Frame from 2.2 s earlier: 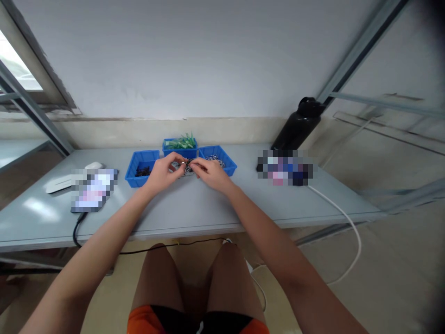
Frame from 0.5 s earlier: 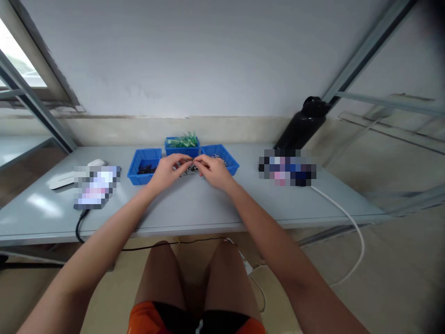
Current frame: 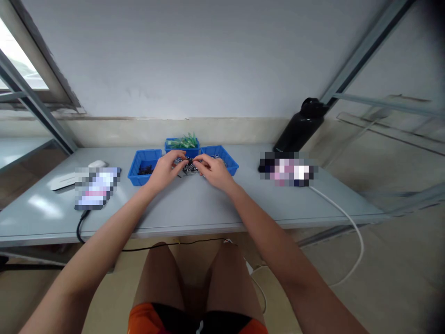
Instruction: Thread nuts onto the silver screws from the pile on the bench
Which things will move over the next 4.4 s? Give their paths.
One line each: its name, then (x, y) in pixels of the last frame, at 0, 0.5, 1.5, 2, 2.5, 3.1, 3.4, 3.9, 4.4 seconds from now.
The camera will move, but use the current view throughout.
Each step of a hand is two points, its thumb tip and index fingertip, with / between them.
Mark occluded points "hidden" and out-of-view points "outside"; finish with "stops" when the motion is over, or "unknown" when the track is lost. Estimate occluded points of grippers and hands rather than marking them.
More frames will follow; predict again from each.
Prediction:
silver screw: hidden hidden hidden hidden hidden (205, 153) (204, 154) (196, 162) (192, 164)
left hand: (187, 161)/(187, 159) (190, 165)/(188, 164) (188, 163)/(188, 163) (187, 163)/(187, 161) (190, 178)/(192, 176) (181, 176)/(188, 176) (181, 177)/(188, 176) (188, 169)/(196, 166) (188, 165)/(193, 167)
right hand: (193, 163)/(191, 164) (195, 161)/(194, 165) (196, 165)/(195, 170) (197, 165)/(196, 169) (210, 158)/(207, 155) (208, 156)/(205, 156) (206, 157)/(203, 158) (199, 163)/(195, 165) (194, 168)/(191, 168)

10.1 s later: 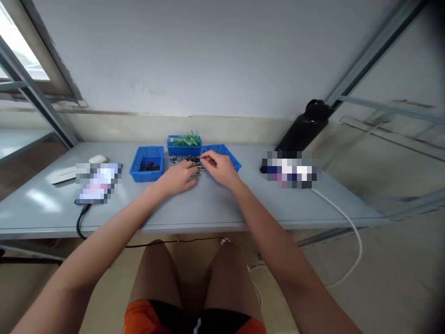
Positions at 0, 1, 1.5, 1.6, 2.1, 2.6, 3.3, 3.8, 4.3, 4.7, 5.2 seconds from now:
small dark screw: hidden hidden (196, 178) (196, 178) (196, 178) (196, 178) (198, 188) (196, 175) hidden hidden hidden
left hand: (195, 177)/(197, 174) (191, 166)/(193, 167) (193, 165)/(195, 165) (192, 164)/(194, 164) (190, 161)/(193, 162) (189, 160)/(190, 160) (199, 190)/(196, 194) (195, 168)/(200, 168) (194, 163)/(196, 166) (193, 163)/(193, 164) (193, 162)/(192, 163)
right hand: (201, 160)/(199, 161) (201, 160)/(199, 161) (200, 161)/(198, 164) (200, 161)/(199, 164) (201, 160)/(199, 163) (202, 158)/(200, 161) (202, 159)/(200, 162) (201, 160)/(199, 163) (196, 167)/(195, 169) (198, 162)/(196, 162) (199, 162)/(197, 165)

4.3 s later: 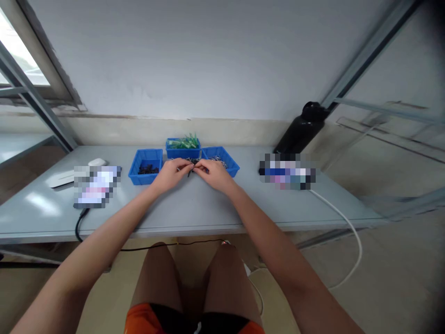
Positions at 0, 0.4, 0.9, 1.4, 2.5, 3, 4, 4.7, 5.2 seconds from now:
left hand: (192, 166)/(195, 168) (191, 165)/(191, 166) (191, 164)/(190, 165) (193, 165)/(192, 165) (189, 160)/(187, 161) (192, 165)/(190, 165) (189, 163)/(189, 165) (185, 160)/(186, 162) (191, 160)/(193, 162)

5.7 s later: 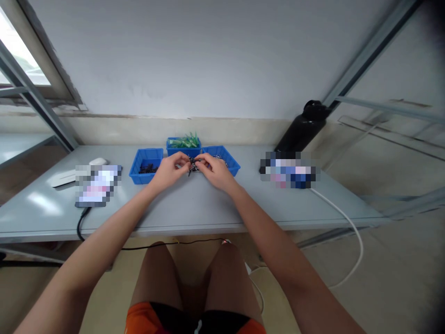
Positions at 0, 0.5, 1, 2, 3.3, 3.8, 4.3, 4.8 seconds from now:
left hand: (192, 164)/(191, 164) (192, 164)/(193, 164) (187, 161)/(188, 162) (186, 161)/(186, 162) (185, 159)/(186, 160) (192, 173)/(196, 172) (190, 178)/(192, 179) (188, 177)/(191, 175)
right hand: (195, 163)/(193, 163) (197, 163)/(195, 164) (199, 160)/(198, 163) (199, 161)/(198, 164) (199, 169)/(195, 170) (210, 157)/(208, 153) (205, 159)/(202, 158) (204, 160)/(202, 160)

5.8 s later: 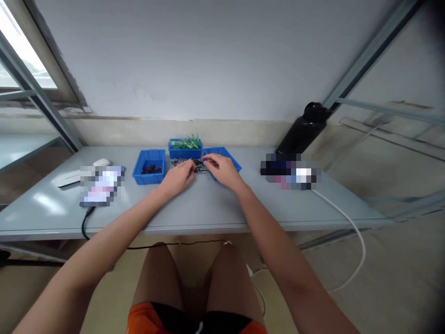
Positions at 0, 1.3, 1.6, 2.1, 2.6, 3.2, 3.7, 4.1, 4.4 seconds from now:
right hand: (204, 162)/(200, 161) (201, 166)/(198, 168) stops

